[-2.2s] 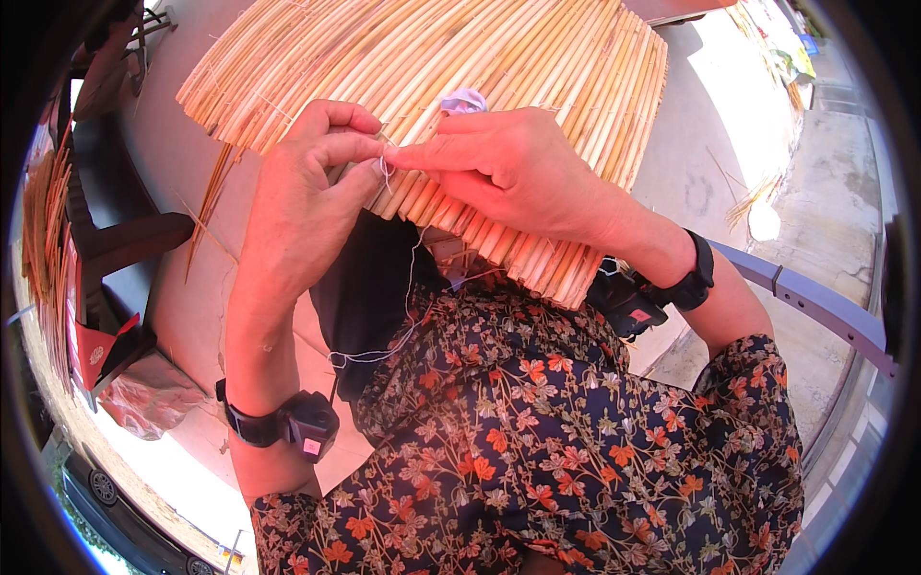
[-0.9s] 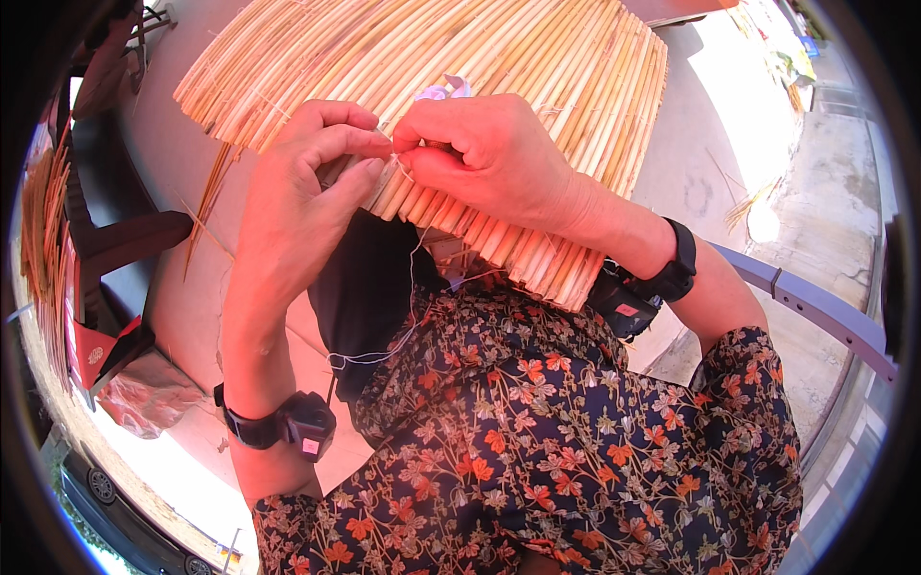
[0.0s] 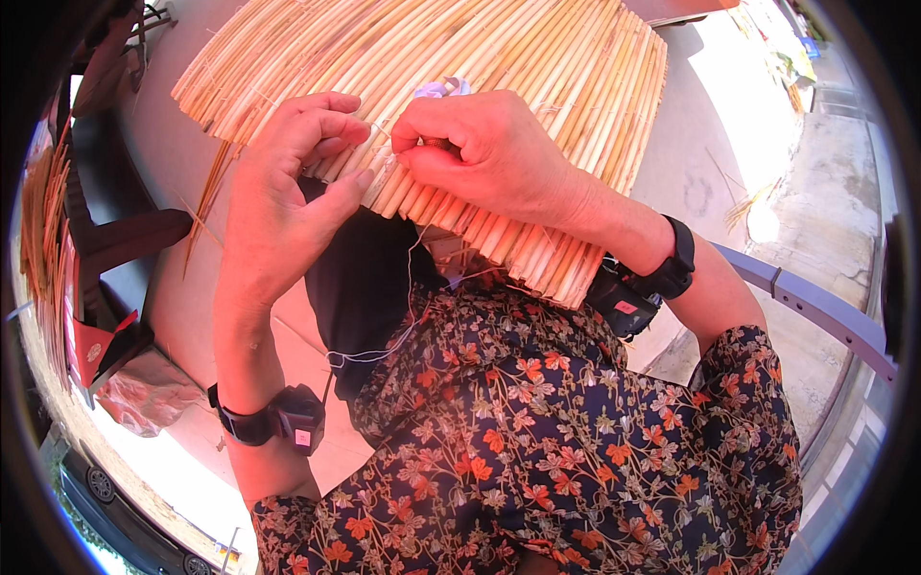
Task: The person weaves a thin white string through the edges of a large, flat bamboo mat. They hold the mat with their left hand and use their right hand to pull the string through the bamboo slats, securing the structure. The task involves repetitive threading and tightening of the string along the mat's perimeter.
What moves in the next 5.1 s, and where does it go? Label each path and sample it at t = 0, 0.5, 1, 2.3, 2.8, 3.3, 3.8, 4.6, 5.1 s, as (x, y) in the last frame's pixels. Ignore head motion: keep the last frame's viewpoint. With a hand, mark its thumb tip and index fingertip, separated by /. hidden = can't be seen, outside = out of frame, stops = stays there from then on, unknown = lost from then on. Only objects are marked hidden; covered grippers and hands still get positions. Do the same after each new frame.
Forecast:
thin white string: (391, 158) (387, 159) (386, 158) (407, 148) (470, 178) (443, 161) (422, 205) (433, 145) (398, 159)
flat bamboo slat mat: (450, 105) (451, 106) (451, 107) (450, 107) (453, 106) (438, 108) (415, 97) (441, 97) (442, 95)
left hand: (367, 167)/(369, 129) (371, 161)/(366, 157) (360, 166)/(351, 171) (343, 162)/(337, 171) (331, 161)/(324, 173) (332, 207)/(335, 209) (391, 231)/(385, 192) (351, 190)/(343, 175) (387, 155)/(383, 137)
right hand: (411, 152)/(409, 145) (412, 156)/(407, 150) (427, 157)/(428, 149) (472, 129)/(477, 130) (535, 127)/(536, 125) (455, 108)/(453, 123) (451, 192)/(456, 188) (458, 129)/(461, 130) (415, 164)/(414, 164)

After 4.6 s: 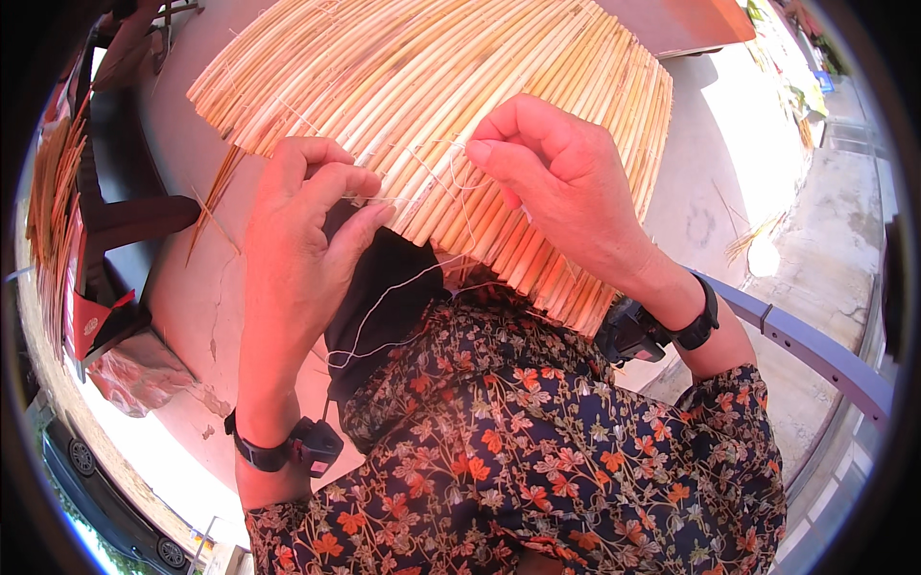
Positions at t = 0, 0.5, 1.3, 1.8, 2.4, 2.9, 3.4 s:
thin white string: (449, 170) (414, 179) (434, 194) (432, 192) (433, 180) (427, 182) (424, 186)
left hand: (367, 204)/(361, 189) (404, 174)/(402, 157) (423, 198)/(419, 181) (417, 194)/(415, 181) stops
right hand: (474, 157)/(476, 157) (430, 185)/(429, 184) (446, 184)/(442, 176) (439, 196)/(446, 186) (447, 185)/(453, 182) (450, 177)/(450, 173) (438, 186)/(442, 183)

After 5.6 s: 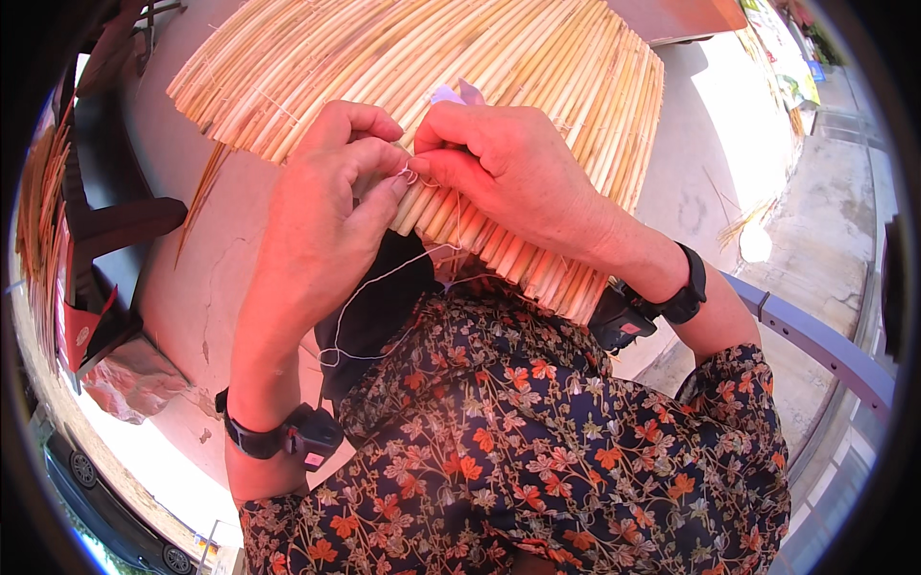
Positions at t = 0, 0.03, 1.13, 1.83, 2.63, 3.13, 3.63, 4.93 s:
left hand: (410, 185)/(399, 178) (410, 185)/(400, 180) (405, 178)/(398, 171) (401, 169)/(396, 168) (401, 171)/(398, 169) (397, 181)/(397, 168) (394, 174)/(396, 164) (397, 173)/(397, 161)
right hand: (419, 163)/(428, 154) (419, 162)/(428, 153) (417, 151)/(417, 148) (462, 196)/(442, 179) (459, 204)/(417, 181) (455, 199)/(409, 171) (449, 197)/(410, 178) (422, 167)/(418, 159)

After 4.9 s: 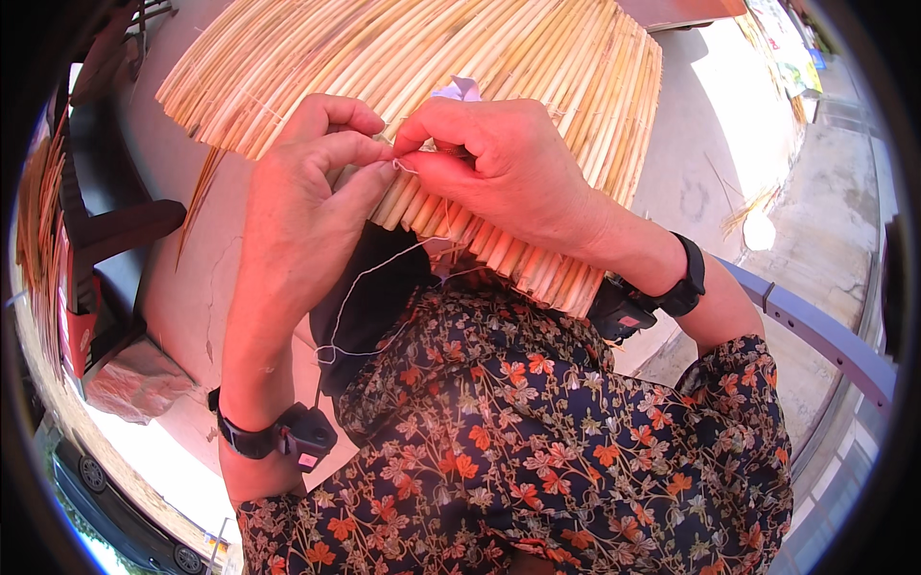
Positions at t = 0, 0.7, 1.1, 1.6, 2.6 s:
thin white string: (400, 167) (398, 163) (394, 163) (393, 169) (426, 171)
left hand: (386, 167)/(386, 154) (377, 166)/(377, 152) (367, 169)/(366, 145) (374, 173)/(366, 165) (350, 171)/(346, 176)
right hand: (411, 160)/(407, 152) (416, 162)/(422, 161) (418, 162)/(420, 161) (417, 169)/(418, 165) (505, 174)/(506, 174)

